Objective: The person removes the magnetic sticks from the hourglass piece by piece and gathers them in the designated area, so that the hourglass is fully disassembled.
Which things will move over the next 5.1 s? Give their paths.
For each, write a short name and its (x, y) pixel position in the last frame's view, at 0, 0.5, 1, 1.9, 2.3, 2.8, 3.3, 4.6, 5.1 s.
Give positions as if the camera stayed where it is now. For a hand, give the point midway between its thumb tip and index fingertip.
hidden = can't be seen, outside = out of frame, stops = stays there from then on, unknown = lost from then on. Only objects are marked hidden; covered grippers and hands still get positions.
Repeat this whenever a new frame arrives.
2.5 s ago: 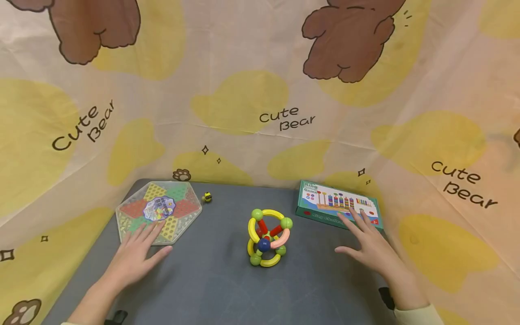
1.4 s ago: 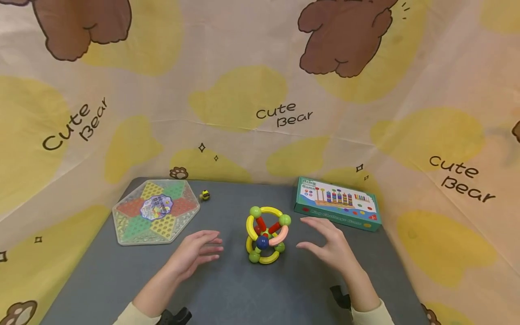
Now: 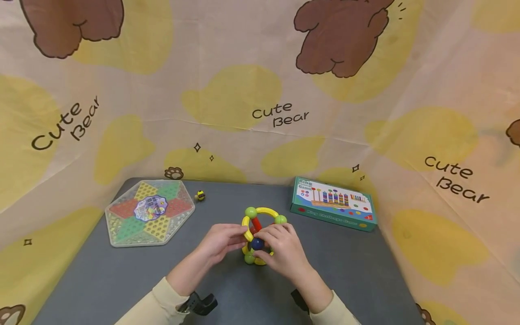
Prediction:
yellow curved magnetic stick: (245, 228) (246, 228) (245, 227) (244, 226) (245, 226) (244, 225) (244, 227) (212, 229) (201, 232)
left hand: (245, 229) (245, 229) (244, 227) (244, 227) (244, 226) (243, 225) (242, 227) (208, 229) (198, 232)
right hand: (249, 246) (252, 246) (252, 246) (262, 213) (251, 211) stops

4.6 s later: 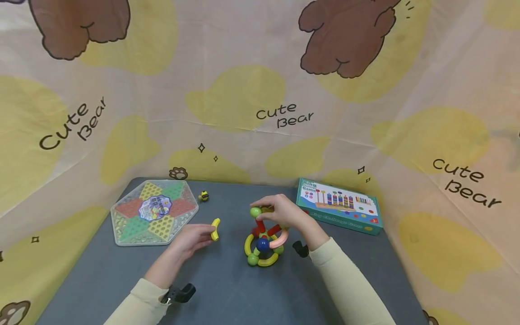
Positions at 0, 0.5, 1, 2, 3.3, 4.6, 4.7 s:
yellow curved magnetic stick: (214, 229) (204, 233) (200, 235) hidden (199, 232) stops
left hand: (211, 229) (201, 232) (197, 236) (221, 229) (256, 212) stops

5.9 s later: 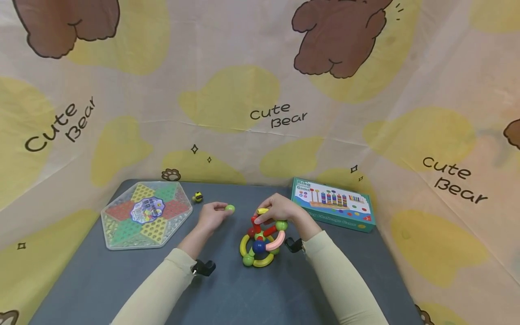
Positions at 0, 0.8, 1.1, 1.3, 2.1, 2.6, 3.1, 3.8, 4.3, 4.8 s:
green magnetic ball: (230, 209) (219, 214) (219, 213) (229, 216) (246, 224) (227, 212) (222, 211) (237, 219) (224, 212) (224, 212)
left hand: (226, 209) (216, 214) (219, 212) (231, 216) (246, 224) (225, 212) (220, 209) (236, 217) (223, 211) (239, 216)

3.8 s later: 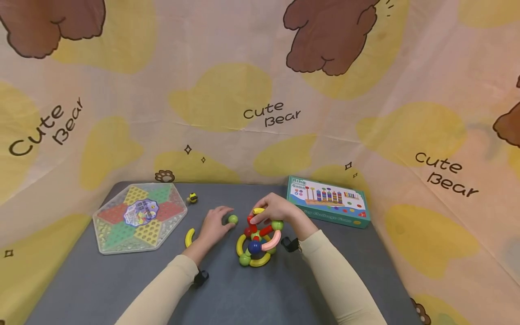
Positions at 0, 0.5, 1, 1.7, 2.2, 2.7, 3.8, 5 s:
magnetic stick hourglass structure: (257, 242) (257, 242) (257, 242) (258, 243) (258, 242) (258, 242) (260, 243) (264, 249)
green magnetic ball: (232, 219) (219, 212) stops
left hand: (231, 217) (218, 211) (235, 216) (257, 234) (259, 233) (259, 233) (254, 237) (249, 213)
right hand: (247, 220) (247, 220) (248, 220) (248, 216) (252, 208) (268, 203) (274, 219) (271, 218)

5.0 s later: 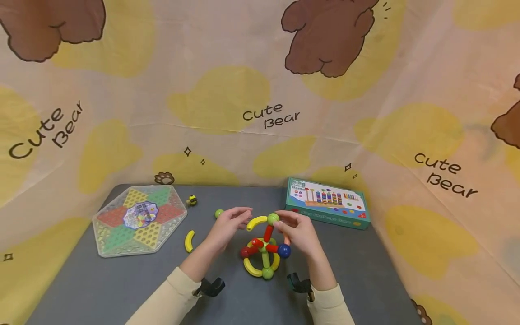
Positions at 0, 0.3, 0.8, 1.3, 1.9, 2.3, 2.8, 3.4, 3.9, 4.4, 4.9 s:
yellow curved magnetic stick: (256, 221) (255, 222) (255, 222) (253, 223) (236, 228) (224, 228) (211, 228) (195, 232) stops
left hand: (249, 214) (259, 220) (258, 221) (256, 222) (237, 225) (223, 225) (209, 225) (192, 230) (192, 234) (191, 234) (198, 239)

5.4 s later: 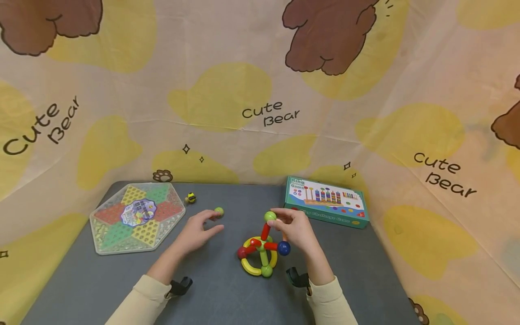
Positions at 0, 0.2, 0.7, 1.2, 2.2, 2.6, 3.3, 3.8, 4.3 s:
green magnetic ball: (270, 217) (270, 217) (270, 217) (269, 217) (261, 209) (251, 204) (232, 200) (230, 210) (229, 211)
left hand: (220, 221) (243, 213) (269, 214) (271, 218) (260, 208) (250, 203) (231, 200) (229, 208) (228, 210)

